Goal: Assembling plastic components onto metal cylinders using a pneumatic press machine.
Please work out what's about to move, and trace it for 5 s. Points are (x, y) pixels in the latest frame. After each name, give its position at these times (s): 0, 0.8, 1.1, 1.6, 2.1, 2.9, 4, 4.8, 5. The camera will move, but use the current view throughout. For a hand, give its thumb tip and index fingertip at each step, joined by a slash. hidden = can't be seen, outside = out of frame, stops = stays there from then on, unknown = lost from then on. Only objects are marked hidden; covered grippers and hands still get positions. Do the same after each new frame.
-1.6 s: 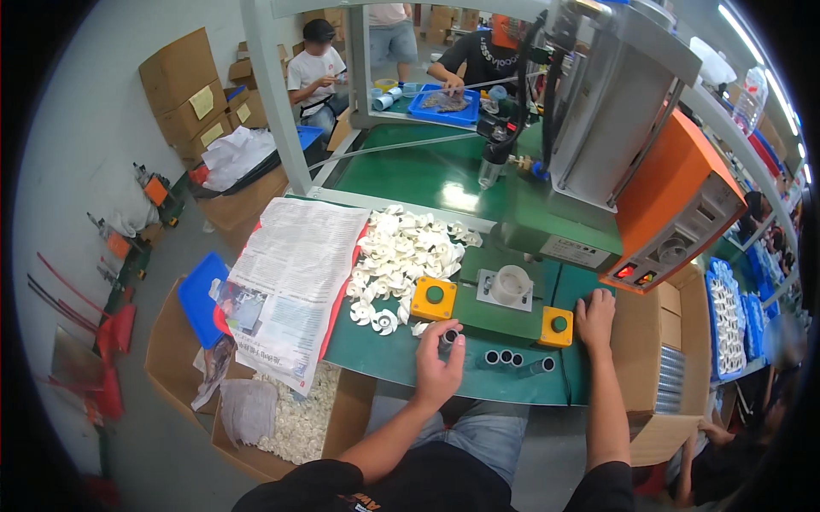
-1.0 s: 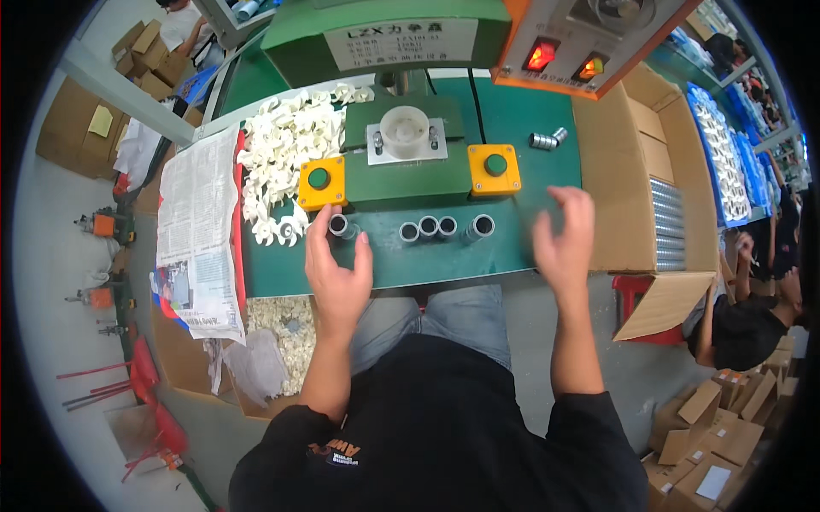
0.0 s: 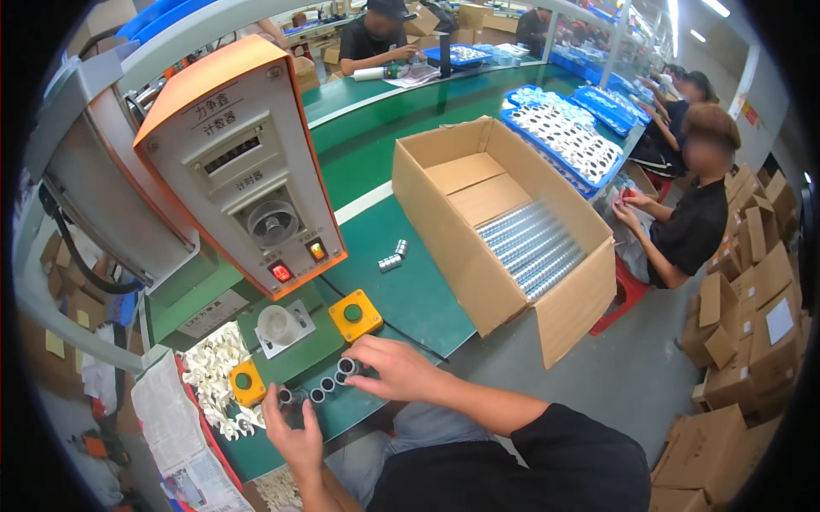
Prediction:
stacked metal cylinder: (347, 366) (351, 357) (354, 354) (379, 350) (374, 362) (377, 358) (378, 346) (268, 296) (263, 300)
left hand: (304, 404)/(273, 383) (311, 411)/(282, 382) (313, 410)/(282, 382) (311, 412)/(280, 382) (312, 412)/(281, 382) (311, 418)/(277, 389) (346, 429)/(328, 415) (266, 379)/(253, 367) (250, 388)/(238, 376)
right hand: (353, 381)/(349, 357) (348, 378)/(352, 354) (349, 375)/(351, 351) (374, 362)/(373, 340) (380, 372)/(377, 352) (382, 369)/(373, 348) (377, 359)/(375, 337) (275, 313)/(277, 289) (270, 317)/(271, 295)

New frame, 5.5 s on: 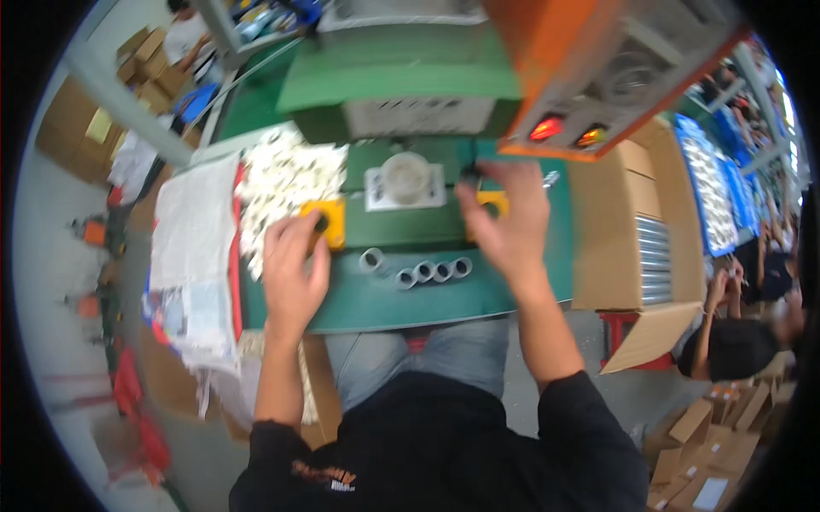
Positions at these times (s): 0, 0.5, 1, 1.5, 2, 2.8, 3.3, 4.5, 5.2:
stacked metal cylinder: (470, 177) (475, 272) (480, 276) (485, 271) stops
white plastic impeller: hidden hidden hidden (360, 185) (397, 179) (406, 175) (410, 180) (403, 181) (403, 181)
left hand: (319, 243)/(316, 214) (286, 247)/(287, 213) (262, 235)/(257, 229) (340, 187)/(338, 184) (391, 154)/(384, 149) (401, 192)/(392, 187) (399, 171)/(396, 163) (308, 252)/(309, 227) (307, 252)/(323, 216)
right hand: (465, 189)/(478, 165) (471, 286)/(480, 266) (481, 282)/(498, 255) (513, 266)/(527, 243) (516, 268)/(529, 244) (501, 248)/(515, 222) (484, 240)/(499, 213) (471, 245)/(489, 214) (479, 240)/(493, 216)

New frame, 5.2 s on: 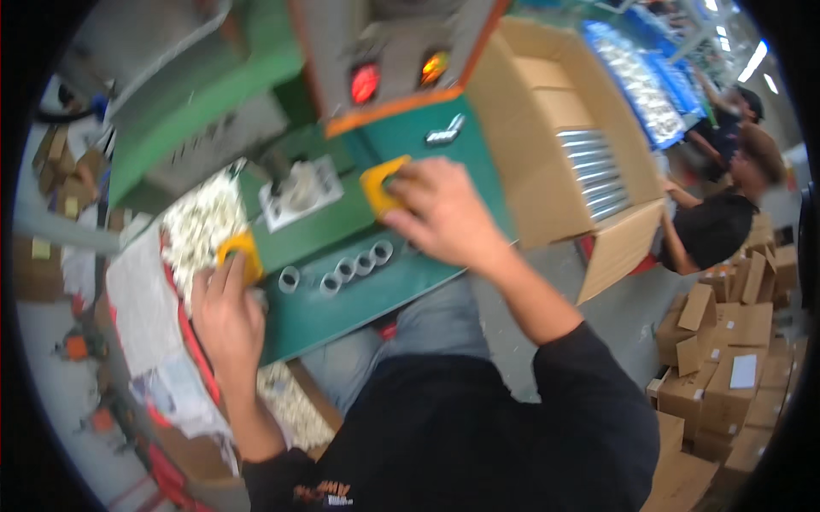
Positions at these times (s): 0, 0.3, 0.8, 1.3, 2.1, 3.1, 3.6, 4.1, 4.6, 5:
stacked metal cylinder: (410, 249) (410, 249) (412, 251) (342, 161) (308, 147) (421, 189) (448, 196) (434, 228) (406, 249) (408, 249)
white plastic impeller: (297, 189) (297, 189) (279, 159) (229, 187) (118, 330) (113, 304) stops
left hand: (237, 295)/(236, 256) (230, 296)/(231, 262) (284, 191)/(248, 161) (235, 206)/(210, 197) (125, 325)/(112, 326) (175, 261)/(175, 249) (156, 251)/(155, 245) (284, 214)/(283, 205) (278, 203)/(270, 192) (275, 201)/(270, 196)
right hand: (391, 220)/(397, 190) (414, 226)/(416, 201) (411, 259)/(413, 238) (330, 185)/(346, 157) (305, 165)/(312, 137) (414, 201)/(418, 177) (439, 208)/(449, 187) (425, 239)/(434, 219) (405, 259)/(409, 239) (409, 261)/(409, 239)

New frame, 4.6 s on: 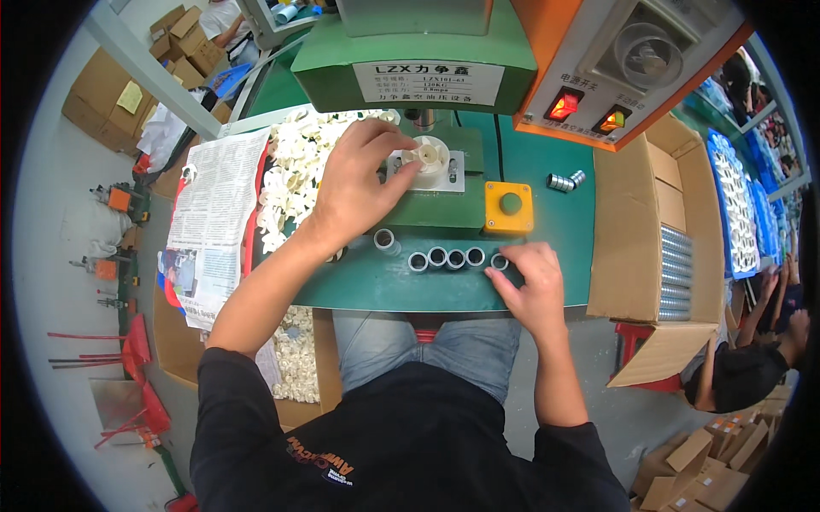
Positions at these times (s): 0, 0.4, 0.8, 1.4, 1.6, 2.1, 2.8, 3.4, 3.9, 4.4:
stacked metal cylinder: (500, 262) (501, 263) (501, 262) (494, 266) (498, 263) (498, 263) (498, 263) (498, 263) (513, 264) (440, 124)
white plastic impeller: (427, 157) (426, 158) (427, 158) (424, 162) (429, 159) (429, 159) (429, 159) (429, 159) (441, 122) (329, 162)
left hand: (412, 162)/(410, 149) (409, 160)/(406, 152) (410, 163)/(408, 158) (392, 186)/(411, 147) (398, 196)/(431, 149) (348, 170)/(368, 122) (330, 223)/(352, 184) (329, 204)/(339, 172) (445, 146)/(426, 108) (338, 183)/(310, 153)
right hand: (492, 272)/(506, 255) (494, 275)/(505, 255) (495, 275)/(505, 254) (483, 277)/(496, 259) (485, 275)/(500, 252) (507, 244)/(531, 207) (497, 231)/(514, 202) (501, 278)/(517, 255) (513, 273)/(521, 260) (436, 145)/(454, 121)

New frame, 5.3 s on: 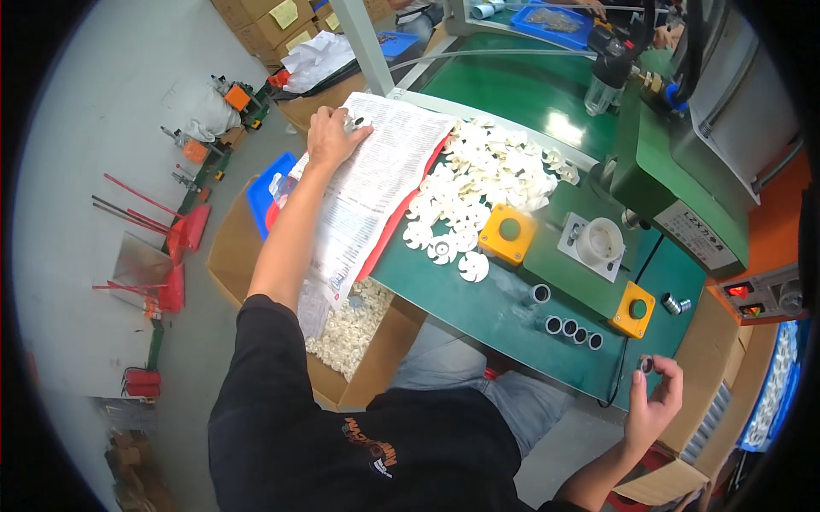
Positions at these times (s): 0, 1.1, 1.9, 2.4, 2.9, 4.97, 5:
stacked metal cylinder: (646, 365) (590, 357) stops
white plastic impeller: (355, 124) (376, 127) stops
white plastic impeller: hidden hidden hidden (550, 176) (598, 237) stops
left hand: (368, 130)/(346, 113) (436, 174)/(448, 164) (429, 173)/(432, 170) (537, 166)/(542, 158) (586, 222)/(593, 219) (531, 235)/(532, 205) (534, 234)/(535, 205)
right hand: (635, 374)/(652, 363) (585, 366)/(600, 353) (584, 372)/(603, 358) (599, 367)/(616, 357) (602, 365)/(620, 355) (592, 366)/(615, 354) (587, 369)/(608, 357)

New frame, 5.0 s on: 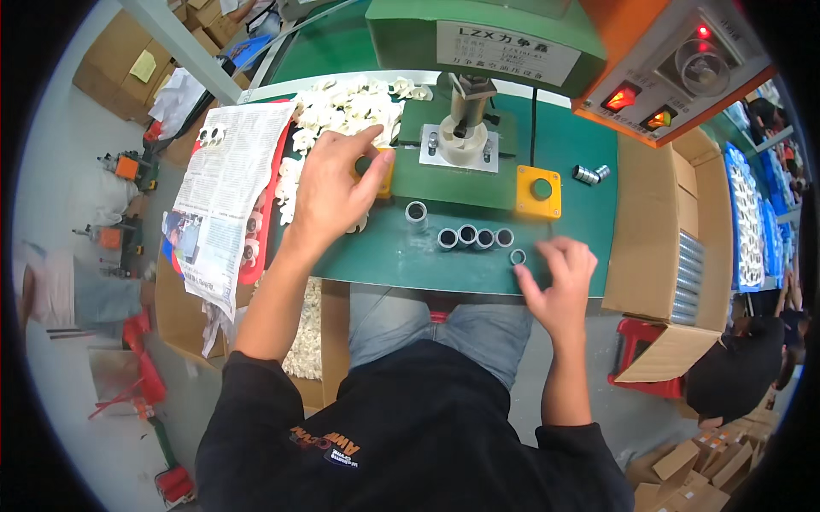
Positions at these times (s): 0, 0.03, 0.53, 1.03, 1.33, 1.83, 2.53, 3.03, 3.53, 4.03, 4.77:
stacked metal cylinder: (518, 257) (518, 257) (529, 258) (505, 135) (472, 92) stops
white plastic impeller: (463, 136) (463, 136) (477, 98) (436, 119) (338, 128) (237, 143) (221, 140) (215, 138) stops
left hand: (388, 162)/(379, 135) (390, 160)/(382, 133) (481, 134)/(453, 93) (445, 136)/(425, 107) (347, 144)/(329, 119) (247, 149)/(232, 138) (233, 150)/(220, 141) (268, 202)/(252, 180) (278, 189)/(269, 162) (221, 150)/(218, 150) (222, 149)/(214, 145)
right hand: (525, 267)/(542, 245) (521, 272)/(537, 251) (527, 269)/(538, 254) (499, 149)/(514, 129) (468, 113)/(482, 95) (555, 189)/(569, 158) (585, 244)/(593, 224) (579, 237)/(585, 220) (588, 249)/(592, 233) (588, 251)/(592, 236) (580, 250)/(585, 236)

